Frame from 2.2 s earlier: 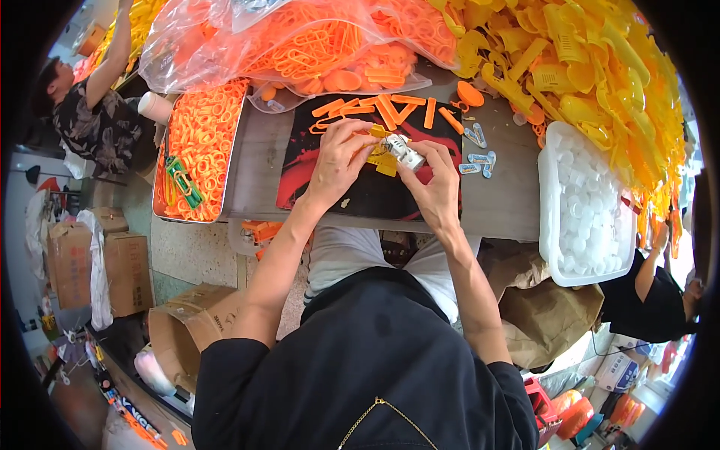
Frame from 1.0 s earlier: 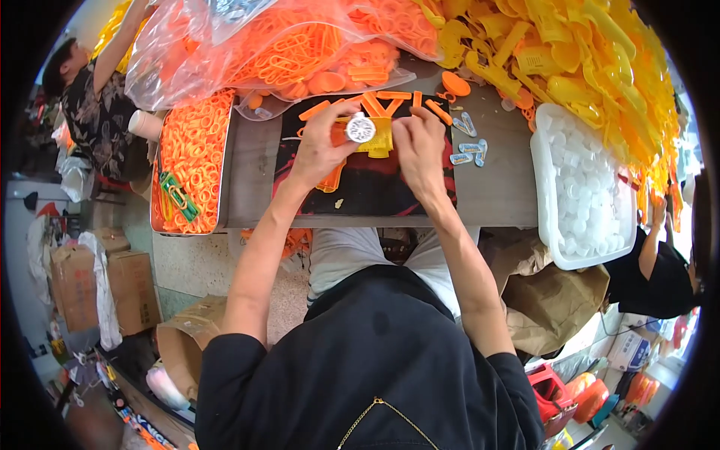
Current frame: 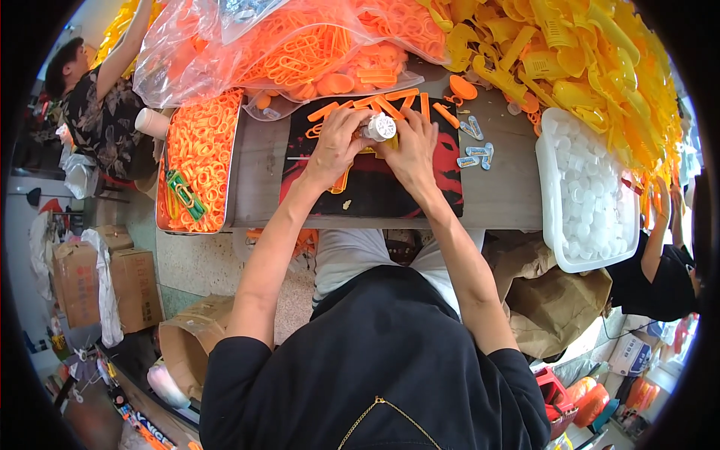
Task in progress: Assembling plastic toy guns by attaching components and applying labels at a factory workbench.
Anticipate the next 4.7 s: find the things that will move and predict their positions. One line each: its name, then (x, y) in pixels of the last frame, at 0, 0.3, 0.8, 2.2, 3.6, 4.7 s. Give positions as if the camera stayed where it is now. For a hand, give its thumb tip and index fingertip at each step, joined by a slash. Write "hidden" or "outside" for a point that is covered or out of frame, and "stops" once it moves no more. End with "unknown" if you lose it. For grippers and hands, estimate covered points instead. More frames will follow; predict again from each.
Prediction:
white motor unit: (381, 127) (378, 125) (382, 121) (385, 123) (394, 139) (384, 135)
orange ring trigger: (453, 100) (453, 100) (453, 100) (453, 100) hidden (364, 162)
left hand: (369, 140)/(373, 114) (367, 139)/(369, 111) (367, 133)/(379, 106) (368, 140)/(386, 110) (362, 147)/(355, 139) (364, 142)/(363, 128)
right hand: (377, 147)/(391, 120) (387, 163)/(388, 109) (381, 159)/(396, 103) (372, 156)/(394, 106) (373, 178)/(372, 161) (394, 157)/(392, 126)

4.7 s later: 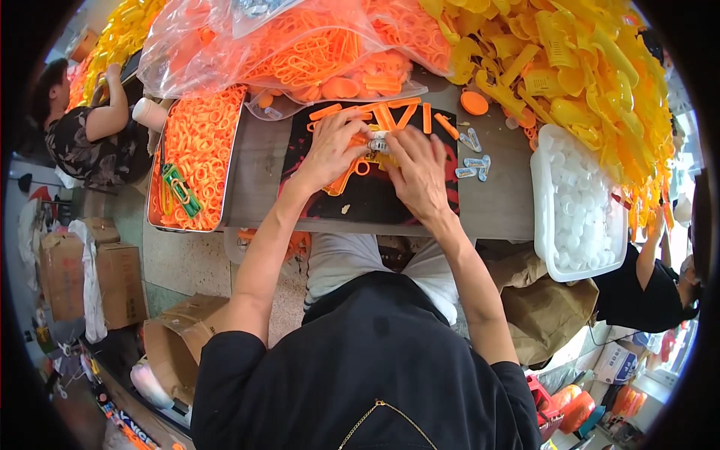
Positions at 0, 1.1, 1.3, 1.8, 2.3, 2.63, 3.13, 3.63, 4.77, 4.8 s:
yellow toy gun shell with orange grip: (371, 152) (345, 167) (292, 165) (264, 122) stops
white motor unit: (382, 142) (370, 156) (316, 156) (291, 117) stops
orange ring trigger: (362, 168) hidden hidden hidden (267, 139) stops
yellow toy gun shell: hidden hidden hidden hidden hidden hidden outside outside (365, 137) (365, 137)
left hand: (363, 148)/(363, 134) (368, 186)/(366, 157) (315, 179)/(305, 152) (292, 152)/(286, 134) (334, 186)/(331, 169) (337, 192)/(331, 172) (343, 190)/(336, 169) (339, 188)/(332, 168) (245, 220)/(233, 216) (245, 225)/(231, 221)
right hand: (393, 164)/(393, 134) (383, 174)/(380, 150) (380, 173)/(378, 146) (426, 149)/(426, 135) (489, 106)/(496, 97) outside outside/(501, 1) (539, 8)/(533, 14) (446, 168)/(440, 159) (447, 171)/(441, 161)

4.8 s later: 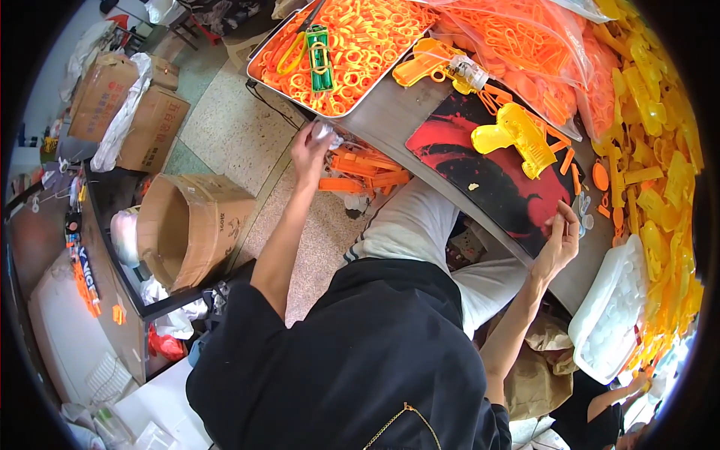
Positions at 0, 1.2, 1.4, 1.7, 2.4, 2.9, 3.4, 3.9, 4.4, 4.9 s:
white motor unit: (325, 134) (532, 248) (552, 277) (579, 290) (608, 279) (523, 199) (526, 195) (525, 196) (526, 195) (512, 179)
orange battery holder grip: hidden hidden hidden hidden (560, 255) (573, 242) stops
left hand: (329, 139)/(317, 127) (474, 270)/(502, 263) (521, 223)/(546, 196) (545, 246)/(571, 225) (500, 117)/(513, 101) (491, 133)/(497, 112) (497, 129)/(506, 113) (500, 130)/(510, 115) (508, 134)/(522, 119) (498, 135)/(507, 115)
right hand: (555, 208)/(554, 197) (538, 206)/(525, 190) (526, 225)/(516, 167) (554, 258)/(533, 170) (607, 234)/(602, 232) (518, 162)/(515, 163) (522, 162)/(523, 167) (521, 164)/(523, 169) (522, 161)/(525, 167) (506, 154)/(515, 165)

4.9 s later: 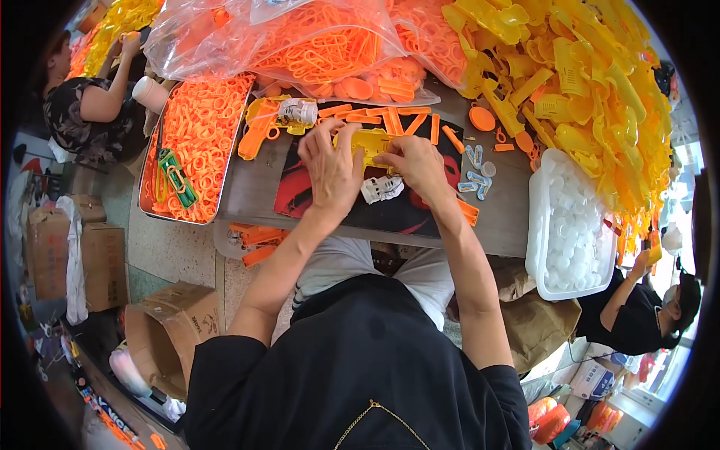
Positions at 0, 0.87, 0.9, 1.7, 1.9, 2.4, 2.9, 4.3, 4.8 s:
yellow toy gun shell: (369, 146) (380, 150) (380, 150) (371, 149) (368, 148) (359, 144) (359, 146) (382, 155) (383, 155)
white motor unit: (381, 189) (381, 189) (381, 189) (375, 185) (388, 171) (394, 177) (400, 184) (412, 167) (407, 152)
orange battery holder grip: (467, 211) (458, 150) (458, 151) (355, 158) (351, 165) (354, 161) (354, 160) hidden hidden
left hand: (357, 150)/(353, 128) (367, 158)/(360, 140) (363, 156)/(353, 137) (355, 176)/(344, 149) (355, 181)/(342, 150) (356, 176)/(350, 148) (354, 174)/(347, 147) (381, 166)/(377, 158) (384, 159)/(387, 132)
right hand: (376, 159)/(393, 162) (473, 157)/(478, 141) (466, 157)/(466, 143) (380, 190)/(402, 185) (391, 163)/(409, 158) (380, 153)/(377, 142) (379, 146)/(372, 139) (407, 179)/(404, 156) (425, 132)/(417, 147)

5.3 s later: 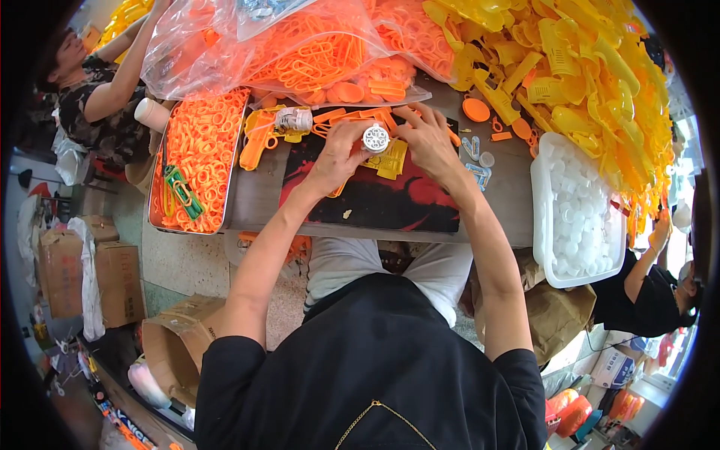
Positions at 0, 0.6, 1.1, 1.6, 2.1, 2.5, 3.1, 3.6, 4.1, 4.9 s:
yellow toy gun shell: (385, 157) (386, 149) (375, 151) (386, 153) (380, 146) (382, 142) (380, 146) (379, 151) (389, 151) (376, 148)
white motor unit: (376, 138) (382, 129) (377, 132) (382, 133) (375, 126) (384, 126) (389, 131) (392, 135) (403, 143) (399, 144)
orange battery holder grip: (336, 189) hidden hidden hidden (335, 176) (339, 169) (337, 172) (335, 178) (362, 183) (364, 181)
left hand: (369, 153)/(375, 124) (378, 145)/(375, 117) (375, 146)/(374, 118) (377, 146)/(376, 118) (368, 142)/(372, 112) (372, 141)/(387, 116) (372, 143)/(393, 120) (375, 147)/(386, 129) (377, 135)/(380, 124) (368, 149)/(367, 134)
right hand: (409, 137)/(399, 130) (396, 170)/(391, 165) (384, 154)/(387, 150) (411, 161)/(404, 147) (382, 169)/(399, 118) (384, 163)/(400, 115) (385, 162)/(402, 117) (379, 166)/(399, 120) (495, 122)/(499, 125) (377, 183)/(380, 169)

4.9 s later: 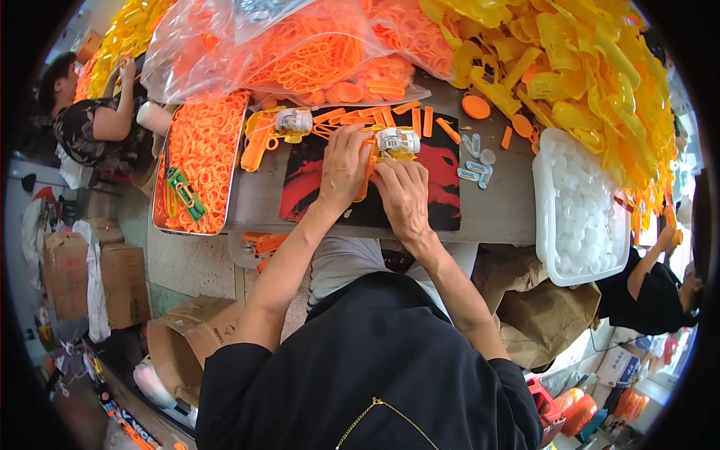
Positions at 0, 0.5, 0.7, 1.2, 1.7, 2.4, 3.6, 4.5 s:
yellow toy gun shell: (376, 146) (371, 145) (371, 146) (370, 140) (363, 142) (273, 180) (277, 159) (277, 159)
white motor unit: (398, 142) (397, 140) (396, 141) (380, 139) (377, 138) (296, 180) (300, 152) (300, 152)
orange battery holder grip: (364, 180) (362, 180) (360, 180) hidden hidden (258, 184) (266, 179) (266, 179)
orange ring trigger: hidden hidden hidden (365, 163) (367, 167) hidden (281, 180) (281, 180)
yellow toy gun shell: hidden hidden hidden hidden hidden hidden (427, 158) (384, 167)
left hand: (368, 147)/(367, 132) (378, 149)/(368, 133) (378, 151)/(367, 135) (363, 147)/(367, 137) (364, 161)/(380, 148) (287, 199)/(284, 179) (313, 205)/(308, 195) (274, 228)/(264, 218)
right hand: (378, 182)/(380, 168) (390, 180)/(381, 161) (381, 189)/(374, 164) (393, 156)/(390, 132) (390, 156)/(390, 132) (324, 201)/(316, 172) (443, 126)/(433, 116) (432, 162)/(429, 152)

